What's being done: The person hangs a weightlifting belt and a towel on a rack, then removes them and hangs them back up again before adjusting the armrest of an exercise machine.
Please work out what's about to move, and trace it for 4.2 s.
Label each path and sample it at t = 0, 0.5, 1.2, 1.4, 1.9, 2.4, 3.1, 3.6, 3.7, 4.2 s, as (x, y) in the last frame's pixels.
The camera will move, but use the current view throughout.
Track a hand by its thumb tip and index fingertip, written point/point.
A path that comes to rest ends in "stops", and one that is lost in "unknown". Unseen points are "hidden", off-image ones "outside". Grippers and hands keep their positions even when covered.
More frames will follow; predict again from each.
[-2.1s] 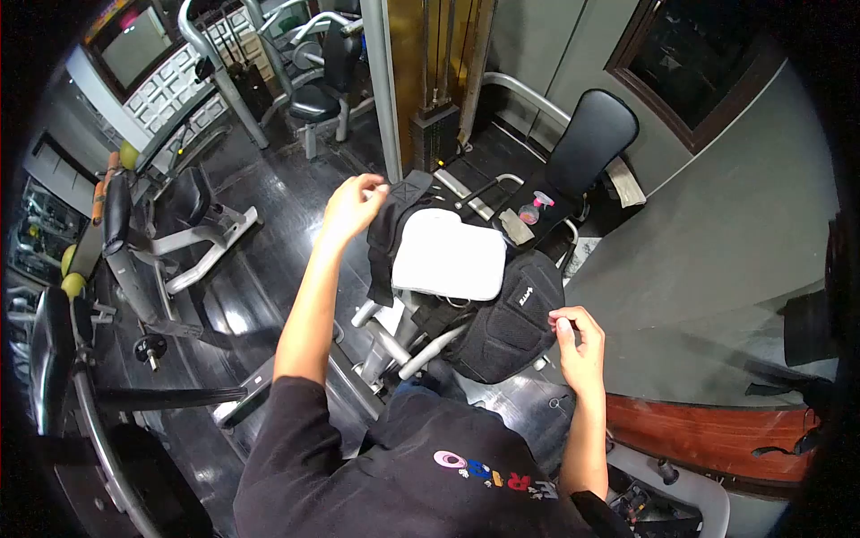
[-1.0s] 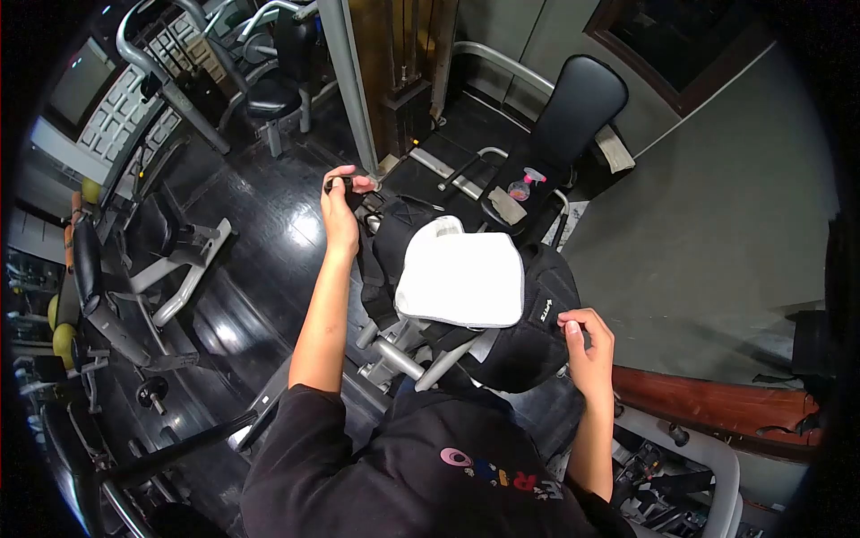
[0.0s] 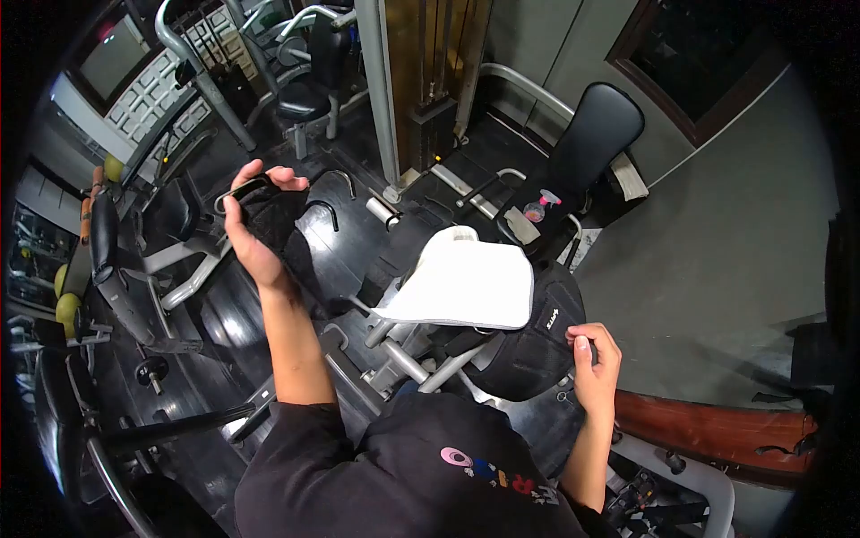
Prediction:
black lifting strap with metal hooks: (278, 231) (336, 335) (632, 462) (678, 451) (737, 461) (814, 397) (820, 371) (810, 382) stops
left hand: (225, 199)/(261, 162) (269, 266)/(335, 225) (649, 439)/(660, 384) (672, 434)/(683, 413) (746, 449)/(748, 441) (792, 427)/(791, 418) (802, 405)/(796, 401) (772, 399)/(753, 404) (757, 395)/(738, 402) (637, 404)/(629, 410)
right hand: (576, 335)/(572, 332) (506, 334)/(505, 308) (643, 429)/(651, 421) (682, 433)/(683, 429) (732, 454)/(744, 442) unknown

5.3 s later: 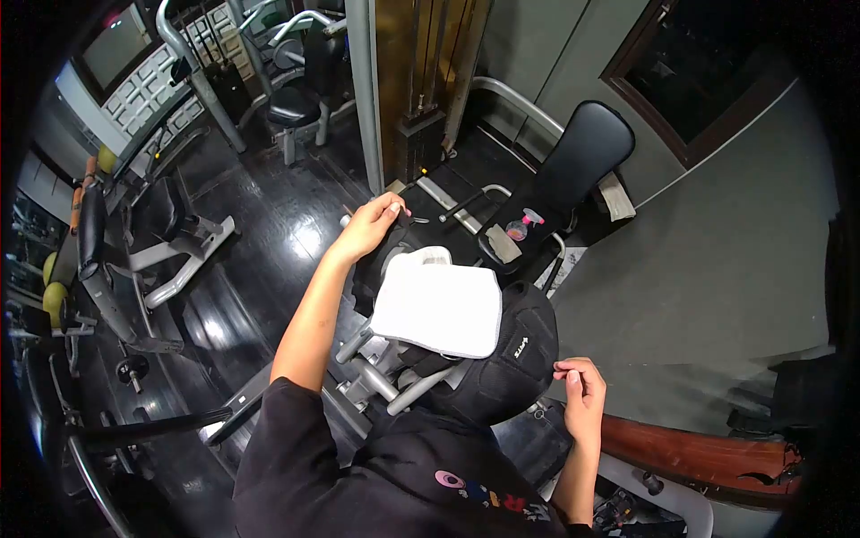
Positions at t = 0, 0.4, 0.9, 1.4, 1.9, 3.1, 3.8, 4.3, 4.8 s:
black lifting strap with metal hooks: (379, 258) (365, 252) (337, 252) (308, 348) (691, 458) hidden hidden (774, 409) (774, 409)
left hand: (400, 207)/(405, 214) (366, 200)/(375, 209) (331, 204)/(335, 206) (279, 279)/(298, 285) (709, 392)/(692, 403) unknown
right hand: (570, 370)/(559, 367) (541, 364)/(533, 363) (539, 367)/(532, 366) (553, 375)/(552, 365) (678, 419)/(690, 419) unknown

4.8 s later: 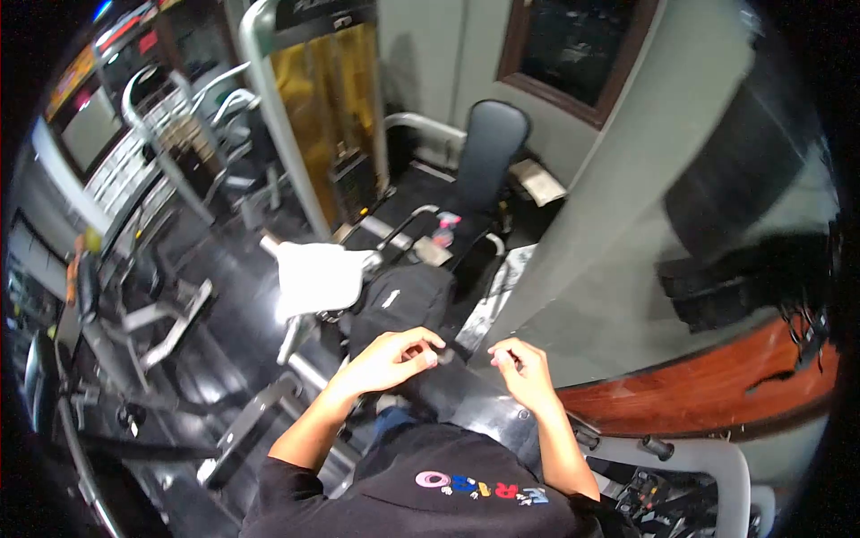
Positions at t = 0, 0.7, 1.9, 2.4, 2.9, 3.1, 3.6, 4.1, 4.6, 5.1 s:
black padded belt with metal ring: (323, 317) (323, 317) (323, 317) (322, 317) (322, 312) (326, 305) (339, 298) (337, 288) (331, 268) (410, 190)
white towel with gray trim: (320, 280) (325, 275) (324, 265) (326, 266) (322, 265) (321, 267) (322, 266) (315, 257) (317, 250) (305, 253)
left hand: (437, 362)/(442, 349) (328, 311)/(320, 280) (312, 272)/(310, 268) (312, 262)/(306, 262) (312, 271)/(311, 265) (313, 278)/(311, 269) (305, 273)/(301, 266) (296, 254)/(291, 250) stops
right hand: (498, 353)/(493, 352) (386, 326)/(386, 305) (353, 327)/(351, 303) (330, 312)/(320, 303) (335, 316)/(316, 300) (348, 303)/(323, 284) (360, 285)/(352, 272) (353, 280)/(348, 266) (354, 258)/(349, 243) (470, 179)/(473, 163)

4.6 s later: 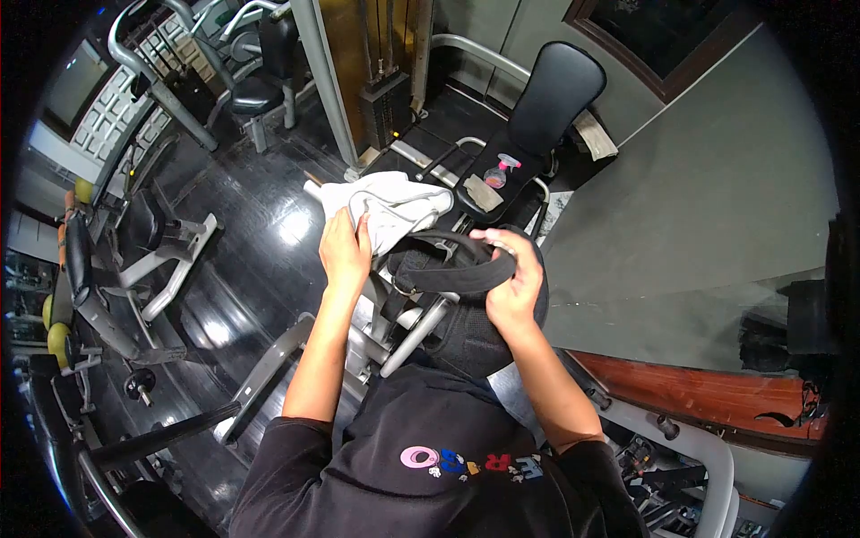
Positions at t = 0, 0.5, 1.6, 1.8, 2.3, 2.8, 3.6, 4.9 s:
black padded belt with metal ring: (460, 265) (597, 198) (669, 347) (678, 384) (790, 399) (805, 332) (808, 321) (808, 321)
black padded belt with metal ring: (417, 258) (417, 258) (417, 258) (417, 258) (417, 258) (417, 258) (417, 258) (413, 288)
white towel with gray trim: (394, 208) (384, 215) (393, 235) (393, 235) (393, 235) (393, 235) (393, 235) (355, 232)
left hand: (364, 217)/(352, 213) (376, 226)/(367, 213) (751, 358)/(732, 347) (763, 407)/(759, 393) unknown
right hand: (490, 251)/(487, 232) (680, 218)/(682, 196) (688, 392)/(697, 361) (750, 406)/(758, 383) unknown

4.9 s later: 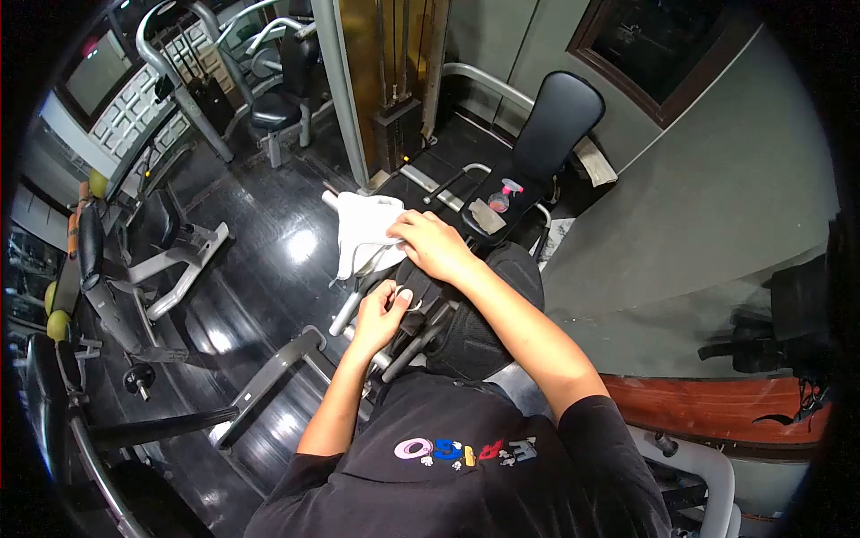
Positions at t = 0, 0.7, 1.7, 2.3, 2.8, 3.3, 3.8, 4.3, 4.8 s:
black padded belt with metal ring: (419, 289) (290, 352) (602, 324) (707, 382) (768, 362) (803, 300) (801, 320) stops
white towel with gray trim: (370, 235) (373, 230) hidden (396, 240) stops
left hand: (409, 293)/(394, 304) (235, 336)/(257, 335) (642, 347)/(647, 334) (767, 418)/(782, 413) unknown
right hand: (405, 249)/(394, 234) (401, 245)/(390, 228) (644, 375)/(648, 333) (760, 422)/(767, 414) unknown

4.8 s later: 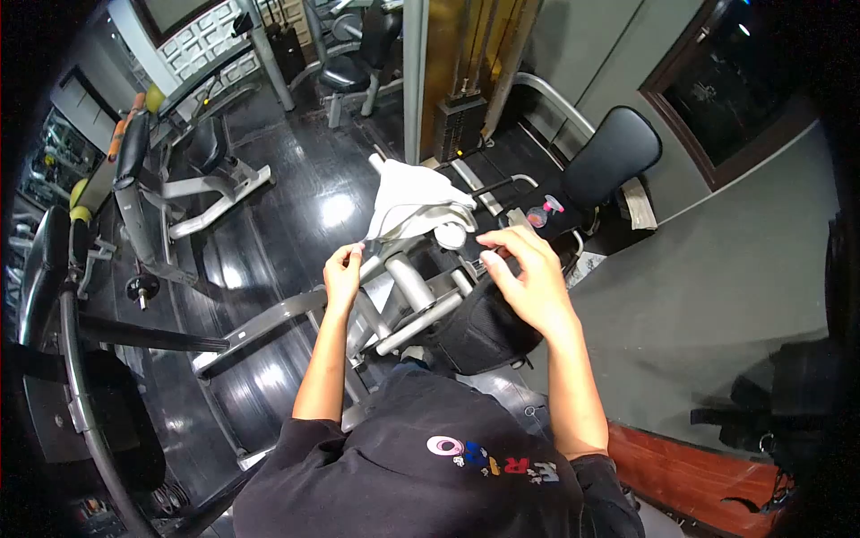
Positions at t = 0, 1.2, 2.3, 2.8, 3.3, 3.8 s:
white towel with gray trim: (417, 208) (412, 171) (725, 348) (756, 482) (780, 438) (781, 431)
left hand: (359, 248)/(361, 246) (341, 127)/(341, 126) (814, 305)/(804, 285) unknown
right hand: (487, 261)/(486, 244) (487, 181)/(488, 175) (768, 378)/(776, 366) unknown

